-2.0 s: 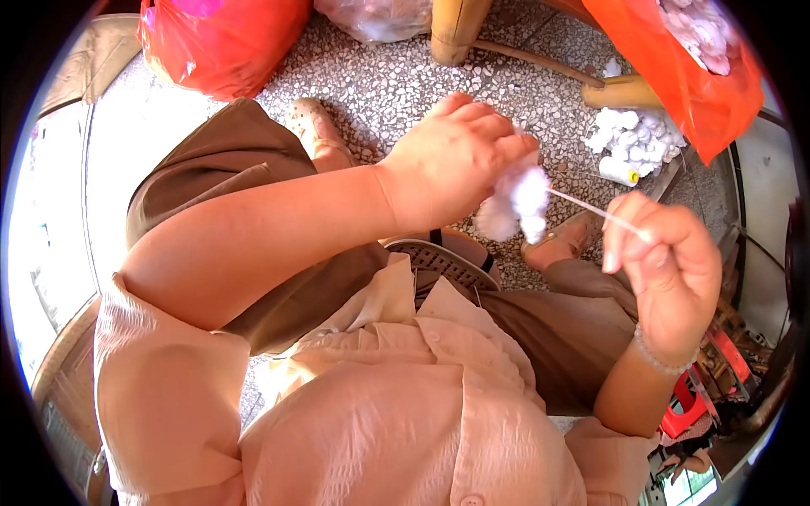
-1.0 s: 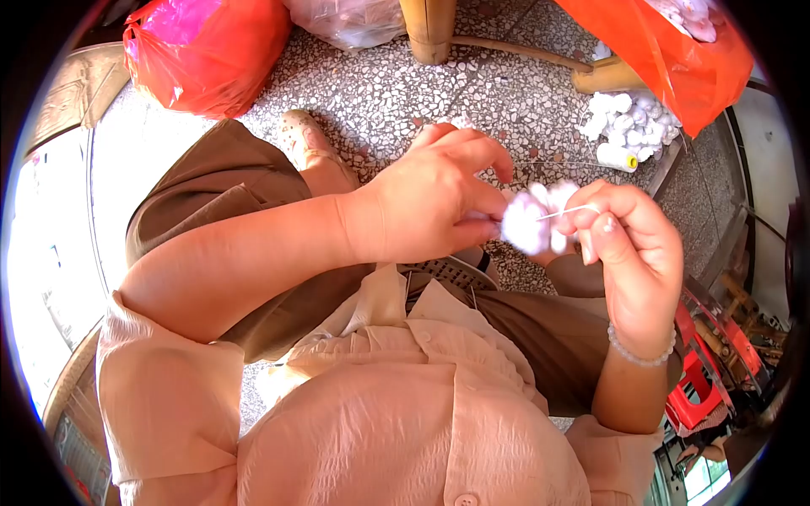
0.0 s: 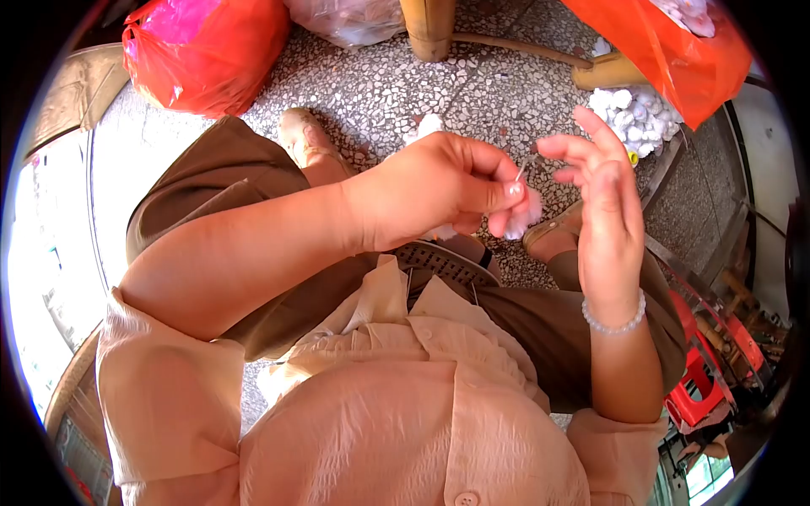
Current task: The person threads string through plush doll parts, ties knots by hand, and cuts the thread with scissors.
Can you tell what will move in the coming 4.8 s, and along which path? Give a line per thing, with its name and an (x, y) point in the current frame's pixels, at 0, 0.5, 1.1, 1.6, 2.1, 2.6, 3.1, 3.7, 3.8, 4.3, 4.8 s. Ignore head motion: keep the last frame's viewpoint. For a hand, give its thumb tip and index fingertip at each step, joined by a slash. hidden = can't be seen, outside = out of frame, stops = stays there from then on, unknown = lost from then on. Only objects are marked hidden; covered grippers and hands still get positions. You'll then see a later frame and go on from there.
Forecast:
white plush doll part: (521, 215) (550, 208) (551, 256) (538, 276) (496, 300) (494, 296) (489, 290) (486, 278) (487, 279) (491, 286) (509, 288)
bunch of white plush doll parts: (430, 129) (438, 228) (452, 214) (380, 132) (499, 167) (442, 110) (468, 134) (470, 128) (470, 130) (453, 120) (462, 147)
white string: (520, 173) (503, 162) (512, 188) (505, 198) (482, 207) (480, 195) (477, 204) (474, 212) (473, 212) (463, 209) (470, 215)
left hand: (524, 190)/(521, 212) (505, 167)/(511, 174) (497, 176)/(504, 183) (496, 172)/(498, 172) (477, 182)/(502, 189) (465, 146)/(485, 154) (466, 148)/(480, 158) (470, 151)/(474, 156) (469, 149)/(473, 154) (468, 155)/(476, 158) (469, 179)/(468, 186)
right hand: (595, 157)/(590, 106) (521, 214)/(533, 162) (524, 209)/(530, 202) (514, 218)/(514, 228) (481, 236)/(477, 248) (489, 232)/(480, 241) (464, 251)/(476, 237) (451, 271)/(488, 209) (452, 271)/(482, 222) (476, 246)/(482, 245) (493, 236)/(496, 243)

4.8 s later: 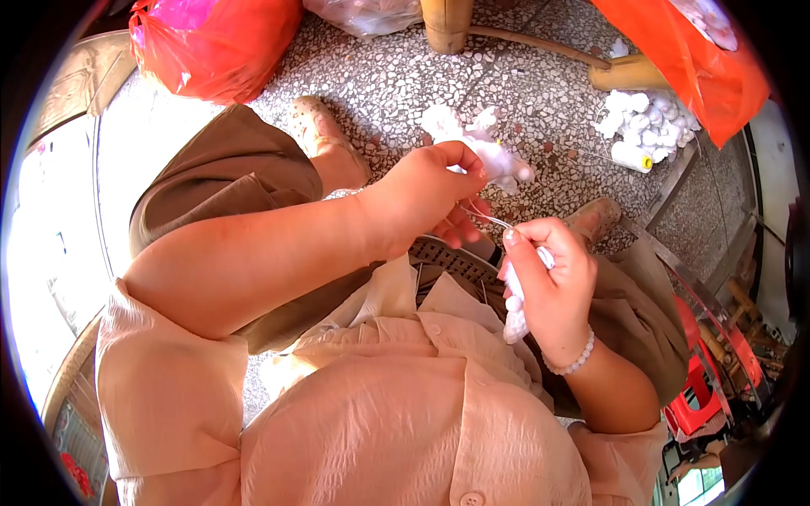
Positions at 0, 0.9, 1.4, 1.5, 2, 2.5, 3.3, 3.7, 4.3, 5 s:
white plush doll part: (521, 293) (534, 282) (526, 281) (528, 283) (519, 279) (522, 277) (528, 179) (545, 178) (525, 142) (493, 131)
bunch of white plush doll parts: (481, 145) (491, 164) (485, 201) (486, 197) (468, 171) (452, 110) (475, 142) (495, 144) (476, 108) (476, 108)
white string: (486, 216) (496, 226) (485, 231) (492, 236) (497, 233) (498, 208) hidden hidden hidden hidden
left hand: (487, 178)/(484, 186) (493, 185)/(482, 193) (480, 193)/(471, 196) (481, 189)/(473, 196) (490, 197)/(511, 218) (487, 158)/(501, 168) (541, 246)/(532, 260) (532, 249)/(525, 259) (506, 227)/(498, 237) (473, 152)/(464, 165)
right hand: (508, 239)/(511, 246) (517, 253)/(527, 250) (507, 266)/(518, 266) (511, 266)/(519, 266) (506, 262)/(515, 264) (503, 253)/(516, 254) (496, 207)/(526, 131) (556, 189)/(548, 156) (653, 138)/(656, 116) (720, 146)/(702, 152)

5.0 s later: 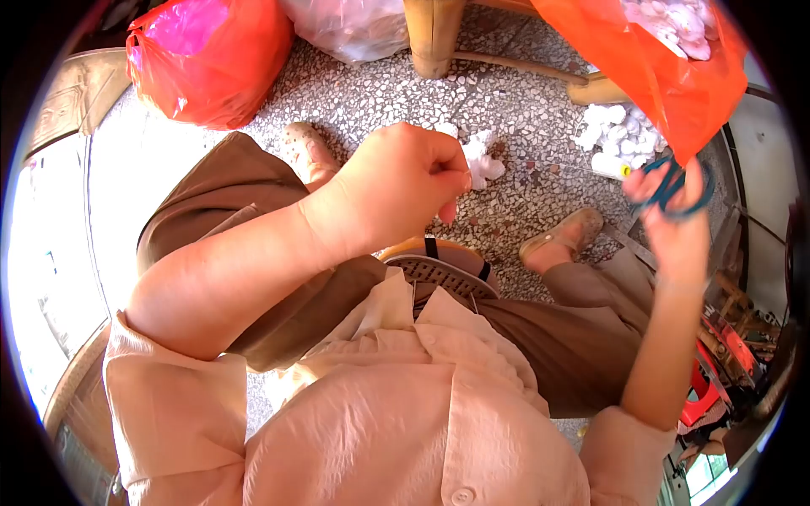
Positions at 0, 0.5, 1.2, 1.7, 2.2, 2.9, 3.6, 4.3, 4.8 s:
white plush doll part: (481, 164) hidden hidden (461, 219) (445, 212) (455, 228) (468, 249) (471, 251) (475, 262)
teal-handled scissors: (673, 185) (517, 252) (521, 262) (622, 234) hidden hidden hidden hidden hidden
left hand: (464, 184)/(456, 195) (468, 165)/(465, 173) (485, 175)/(476, 184) (505, 173)/(503, 197) (482, 170)/(486, 186) (529, 224)/(529, 241) (522, 213)/(525, 219) (514, 207)/(521, 211) (521, 227)/(522, 231)
right hand: (690, 154)/(673, 162) (591, 294)/(503, 299) (545, 332)/(508, 291) (603, 242)/(595, 239) (671, 70)/(680, 72) (544, 229)/(540, 209) (552, 220)/(549, 221) (547, 224)/(545, 228) (545, 227)/(546, 219)

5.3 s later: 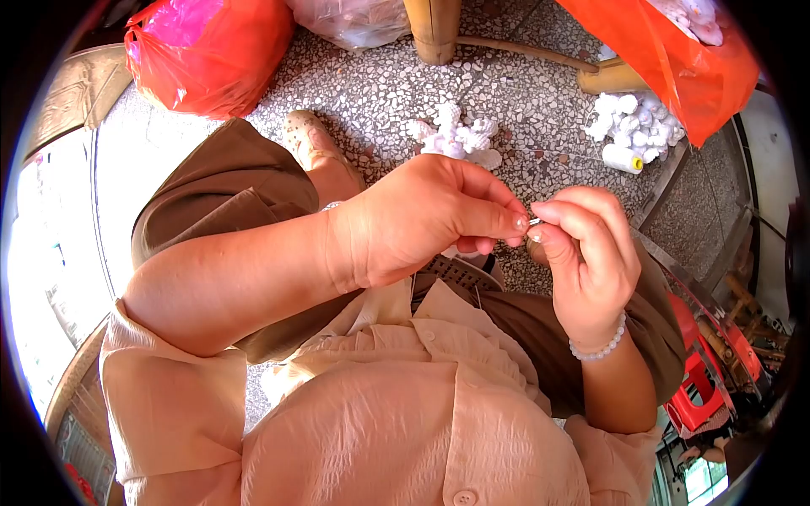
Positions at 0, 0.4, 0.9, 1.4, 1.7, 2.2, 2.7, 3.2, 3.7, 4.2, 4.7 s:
white plush doll part: (466, 253) (473, 255) (542, 168) (540, 182) (538, 190) (535, 202) (534, 202) (541, 200) (526, 213) (528, 208) (533, 229)
white string: (534, 221) (544, 220) (541, 236) (537, 252) (534, 261) hidden hidden hidden (523, 235) hidden hidden
left hand: (521, 219)/(523, 226) (518, 239)/(521, 228) (524, 237)/(537, 244) (507, 259)/(532, 263) (504, 252)/(521, 240) (519, 235)/(522, 234) (514, 225)/(523, 225) (513, 228)/(519, 221) (509, 228)/(509, 230) (507, 232)/(506, 233) (503, 241)/(503, 239)
right hand: (536, 219)/(547, 205) (575, 209)/(574, 208) (564, 214)/(530, 212) (547, 224)/(521, 237) (541, 226)/(527, 234) (544, 233)/(538, 232) (529, 240)/(536, 229) (533, 232)/(538, 219) (531, 238)/(536, 228) (528, 239)/(530, 228) (524, 249)/(527, 236)

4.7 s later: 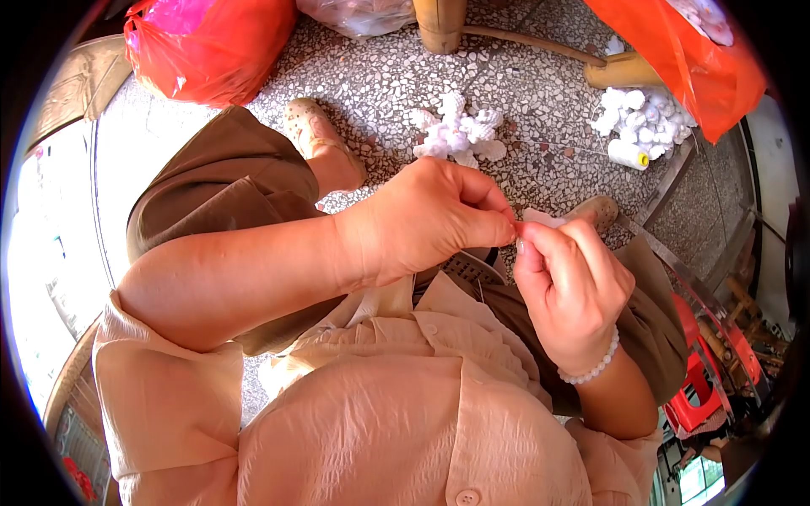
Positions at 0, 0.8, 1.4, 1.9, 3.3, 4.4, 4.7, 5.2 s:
white plush doll part: (542, 220) (450, 205) (455, 209) (448, 193) (783, 225) (504, 302) (427, 247) (403, 253)
bunch of white plush doll parts: (457, 132) (457, 132) (457, 132) (457, 132) (632, 183) (471, 159) (533, 150) (533, 150)
white string: hidden hidden hidden hidden (697, 200) (591, 251) (554, 198) (550, 212)
left hand: (511, 232)/(510, 230) (473, 155)/(474, 165) (446, 141)/(459, 146) (446, 172)/(445, 167) (428, 92)/(449, 70) (488, 318)/(545, 311) (498, 216)/(526, 183) (517, 209)/(506, 235)
right hand: (532, 241)/(535, 227) (678, 131)/(687, 112) (474, 204)/(478, 203) (488, 216)/(496, 218) unknown

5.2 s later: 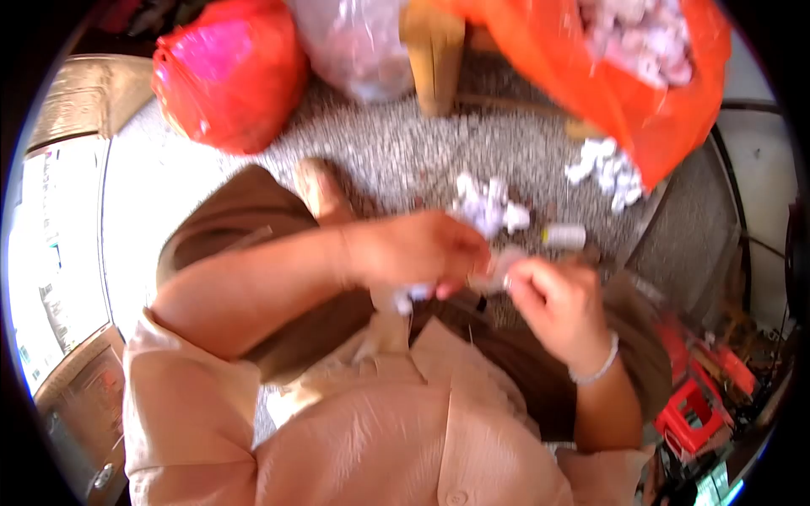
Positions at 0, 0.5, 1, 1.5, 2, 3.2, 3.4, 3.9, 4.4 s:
white plush doll part: (405, 297) (427, 302) (437, 306) (443, 307) (434, 309) (441, 295) (429, 297) (505, 222) (403, 294)
white string: (518, 262) (515, 273) (520, 273) (511, 278) (512, 284) hidden hidden hidden hidden
left hand: (493, 262)/(485, 283) (502, 266)/(500, 280) (501, 272)/(504, 282) (500, 277)/(500, 291) (501, 287)/(499, 293) (505, 266)/(495, 273) (507, 267)/(498, 271) (503, 259)/(499, 259) (472, 245)/(464, 244)
right hand: (515, 280)/(520, 278) (537, 280)/(539, 266) (541, 279)/(544, 266) (533, 280)/(536, 266) (534, 281)/(535, 279) (518, 265)/(525, 261) (521, 266)/(525, 265) (518, 269)/(523, 264) (680, 98)/(687, 95)

